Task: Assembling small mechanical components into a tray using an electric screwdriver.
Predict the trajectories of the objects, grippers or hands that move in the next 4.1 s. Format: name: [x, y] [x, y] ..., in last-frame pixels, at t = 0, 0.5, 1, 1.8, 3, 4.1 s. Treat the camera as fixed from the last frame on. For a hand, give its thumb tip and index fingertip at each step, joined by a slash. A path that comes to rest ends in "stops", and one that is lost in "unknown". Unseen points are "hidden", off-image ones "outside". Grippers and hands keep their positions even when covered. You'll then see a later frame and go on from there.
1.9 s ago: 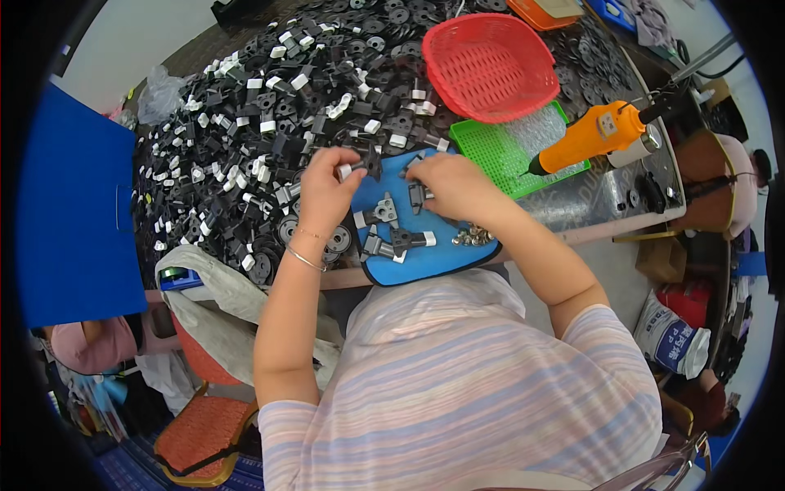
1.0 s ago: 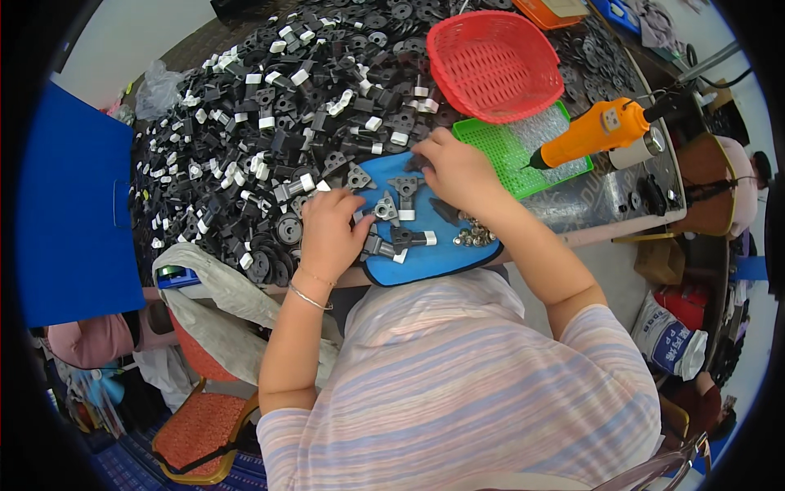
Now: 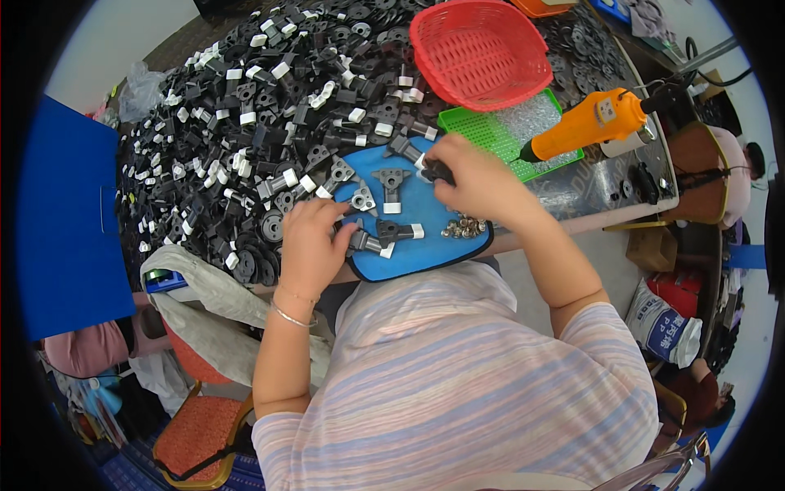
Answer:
grey bracket with white tip: [406, 150] [406, 150] [406, 150] [398, 146] [384, 152] [382, 144]
grey bracket with white tip: [438, 172] [434, 184] [430, 196] stops
left hand: [349, 228]/[343, 209] [368, 255]/[358, 230] [364, 259]/[368, 230] [356, 242]/[348, 245] [357, 240]/[358, 220] [367, 246]/[363, 225]
right hand: [441, 183]/[432, 159] [414, 229]/[415, 212] [423, 246]/[430, 226] [417, 154]/[417, 141] [401, 146]/[398, 136] [394, 152]/[377, 130]

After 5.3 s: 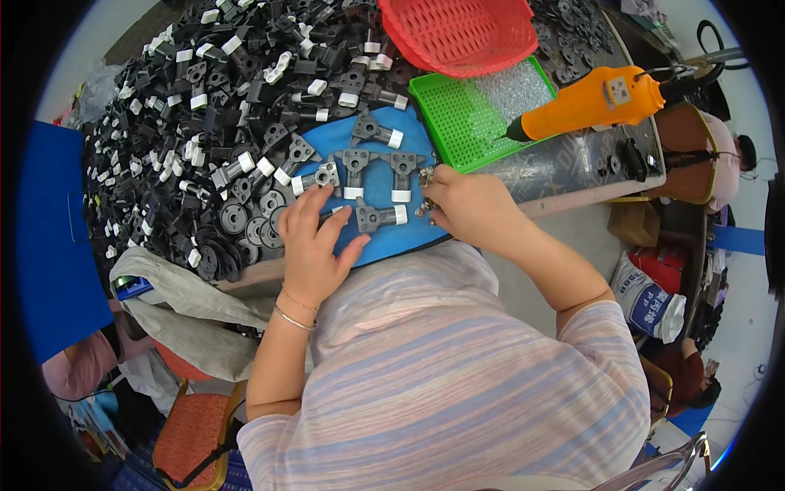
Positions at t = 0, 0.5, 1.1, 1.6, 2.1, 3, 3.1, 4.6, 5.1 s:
right hand: [437, 215]/[435, 201] [437, 218]/[435, 204] [436, 215]/[434, 198] [416, 175]/[414, 157] [411, 181]/[408, 164] [371, 173]/[367, 154] [370, 171]/[367, 152] [368, 149]/[359, 132] [366, 164]/[356, 146]

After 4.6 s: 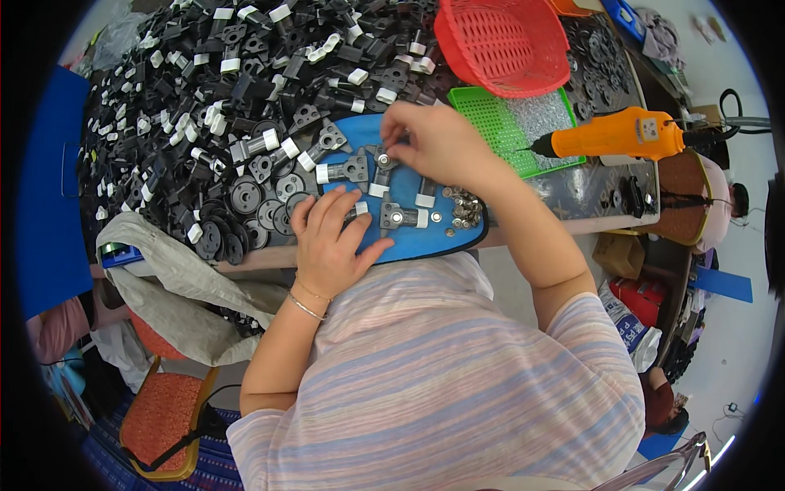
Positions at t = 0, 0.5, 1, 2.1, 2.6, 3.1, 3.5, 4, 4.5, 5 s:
right hand: [398, 148]/[392, 130] [392, 163]/[386, 143] [351, 167]/[349, 149] [395, 161]/[392, 145] [368, 150]/[368, 133] [330, 132]/[330, 117] [424, 190]/[425, 178] [439, 212]/[441, 207] [437, 220]/[439, 211] [331, 211]/[332, 194]

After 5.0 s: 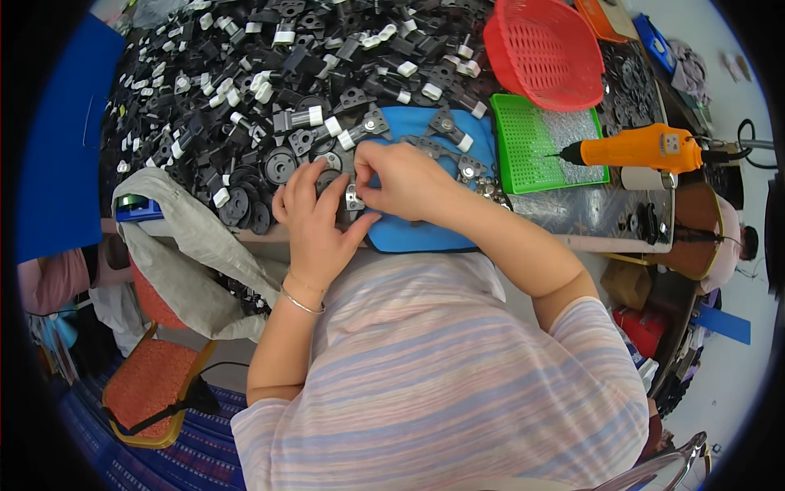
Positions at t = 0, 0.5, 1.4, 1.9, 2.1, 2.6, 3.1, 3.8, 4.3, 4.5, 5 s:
dark grey plastic disc: hidden hidden hidden hidden hidden [443, 158] [453, 267] [427, 203] stops
small silver metal bushing: [356, 193] [358, 196] [376, 196] [376, 196] [376, 196] [376, 196] [376, 196] [376, 196] hidden hidden hidden
left hand: [372, 216]/[345, 179] [367, 212]/[349, 182] [389, 194]/[376, 164] [406, 107]/[406, 103] [406, 103]/[407, 98] [410, 172]/[424, 173] [419, 275]/[430, 272] [379, 228]/[379, 218] [391, 223]/[389, 209] [393, 226]/[392, 211] [506, 188]/[516, 163]
right hand: [364, 194]/[368, 178] [367, 189]/[369, 169] [482, 201]/[498, 194] [494, 216]/[508, 219] [491, 214]/[502, 217] [484, 217]/[501, 206] [454, 288]/[449, 247] [418, 222]/[431, 190] [420, 228]/[433, 195] [440, 228]/[461, 191] [602, 132]/[622, 113]

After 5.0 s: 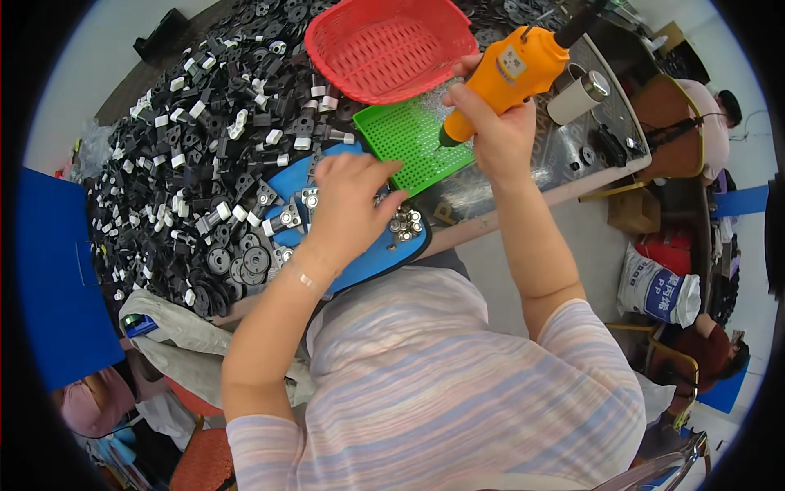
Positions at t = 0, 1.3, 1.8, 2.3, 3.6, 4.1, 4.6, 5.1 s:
orange electric screwdriver: [505, 79] [490, 98] [495, 114] [330, 199] [508, 98] [505, 94] [502, 92] [515, 105]
left hand: [400, 198]/[397, 170] [326, 263]/[306, 238] [344, 269]/[319, 237] [348, 262]/[328, 236] [354, 216]/[344, 183] [331, 218]/[318, 189] [248, 232]/[239, 212] [271, 274]/[247, 250]
right hand: [451, 92]/[467, 57] [435, 103]/[448, 84] [453, 120]/[459, 84] [297, 237]/[294, 203] [469, 99]/[475, 78] [463, 98]/[467, 81] [468, 93]/[474, 78] [506, 101]/[500, 78]

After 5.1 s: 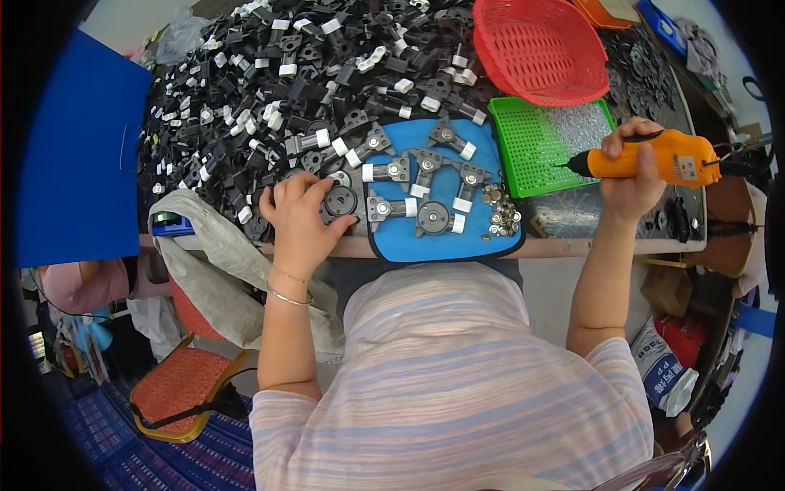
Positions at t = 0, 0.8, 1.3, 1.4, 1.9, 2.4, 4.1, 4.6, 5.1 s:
orange electric screwdriver: [653, 158] [657, 175] [658, 173] [657, 173] [637, 154] [571, 135] [599, 139] [565, 129] [656, 126]
dark grey plastic disc: [340, 201] [473, 179] stops
left hand: [346, 219]/[331, 186] [447, 182]/[491, 164] [464, 197]/[464, 162] [465, 198]/[467, 163] [464, 200]/[464, 168] [467, 196]/[469, 166] [475, 195]/[469, 164] stops
right hand: [642, 150]/[641, 128] [630, 165]/[640, 146] [633, 167]/[633, 138] [631, 169]/[630, 138] [586, 156]/[586, 119] [495, 150]/[512, 128] [530, 149]/[541, 114] [494, 146]/[508, 122] [612, 127]/[606, 100]

